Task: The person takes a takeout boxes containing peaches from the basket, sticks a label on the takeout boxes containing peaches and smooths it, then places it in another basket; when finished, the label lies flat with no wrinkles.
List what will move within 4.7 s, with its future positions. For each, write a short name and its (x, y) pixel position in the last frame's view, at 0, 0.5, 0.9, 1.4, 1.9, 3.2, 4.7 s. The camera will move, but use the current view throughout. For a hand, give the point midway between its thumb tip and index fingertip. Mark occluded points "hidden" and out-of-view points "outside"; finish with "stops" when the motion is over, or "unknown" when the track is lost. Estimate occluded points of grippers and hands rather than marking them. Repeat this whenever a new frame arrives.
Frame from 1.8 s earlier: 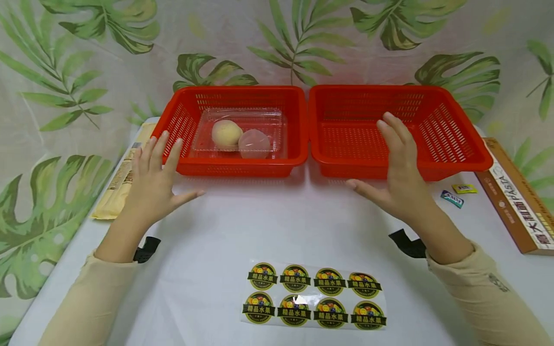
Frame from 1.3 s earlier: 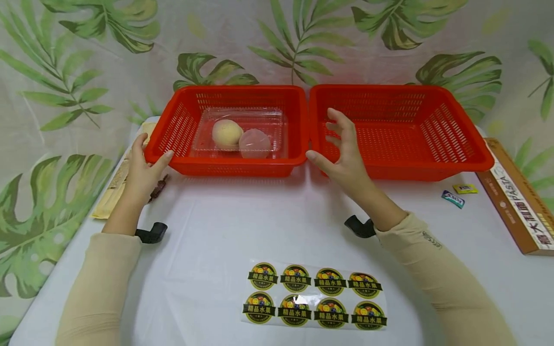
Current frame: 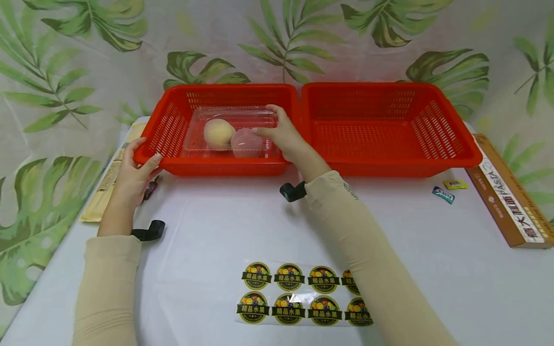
clear plastic box of peaches: (231, 131) (229, 132) (224, 131) (220, 132) (231, 113) (310, 216) (314, 213)
left hand: (160, 146) (160, 146) (159, 145) (159, 145) (158, 145) (159, 145) (247, 268)
right hand: (264, 118) (264, 120) (260, 121) (262, 119) (284, 102) (373, 205) (349, 262)

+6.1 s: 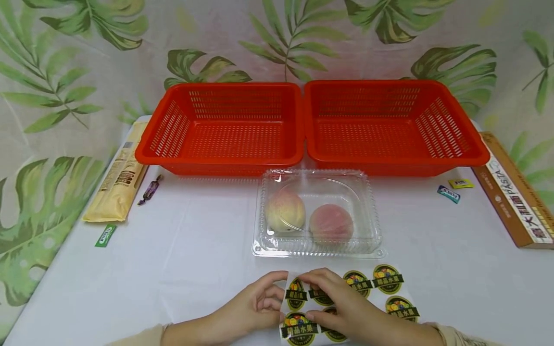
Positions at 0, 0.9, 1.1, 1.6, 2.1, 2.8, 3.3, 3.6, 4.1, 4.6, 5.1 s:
round black and gold fruit label: (295, 293) (293, 288) (294, 289) (298, 297) (299, 296) (297, 291) (297, 292) (303, 286) (303, 288) (316, 232) (317, 195)
left hand: (292, 294) (292, 284) (293, 284) (295, 290) (295, 288) (292, 282) (290, 282) (290, 285) (292, 288) (309, 230) (310, 190)
right hand: (305, 294) (303, 289) (303, 291) (307, 292) (308, 291) (310, 290) (312, 288) (318, 280) (322, 284) (335, 228) (329, 191)

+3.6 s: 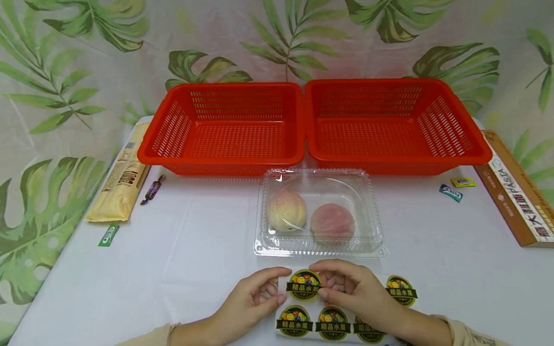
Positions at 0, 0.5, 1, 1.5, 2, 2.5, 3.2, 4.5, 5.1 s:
round black and gold fruit label: (304, 285) (304, 287) (317, 231) (318, 195) stops
left hand: (291, 284) (293, 287) (309, 229) (311, 190) (311, 190) (312, 191) (308, 189) (309, 190) (310, 193)
right hand: (319, 280) (322, 283) (335, 228) (330, 191) (327, 193) (327, 193) (327, 193) (328, 191) (324, 196)

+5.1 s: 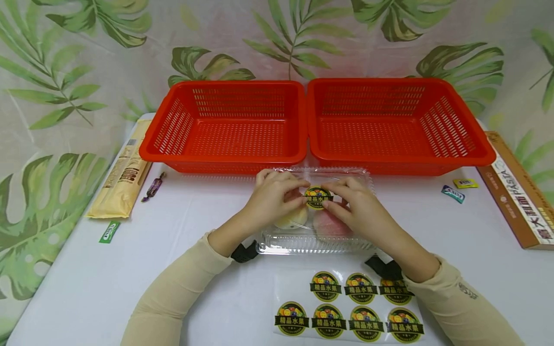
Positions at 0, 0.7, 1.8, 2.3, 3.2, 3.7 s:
clear plastic box of peaches: (319, 211) (319, 211) (321, 211) (322, 216) (394, 97) (386, 121)
round black and gold fruit label: (318, 198) (316, 199) (317, 198) (318, 202) (393, 85) (388, 112)
left hand: (311, 193) (311, 196) (279, 207) (281, 218) (341, 104) (361, 112)
right hand: (326, 195) (325, 198) (374, 194) (472, 155) stops

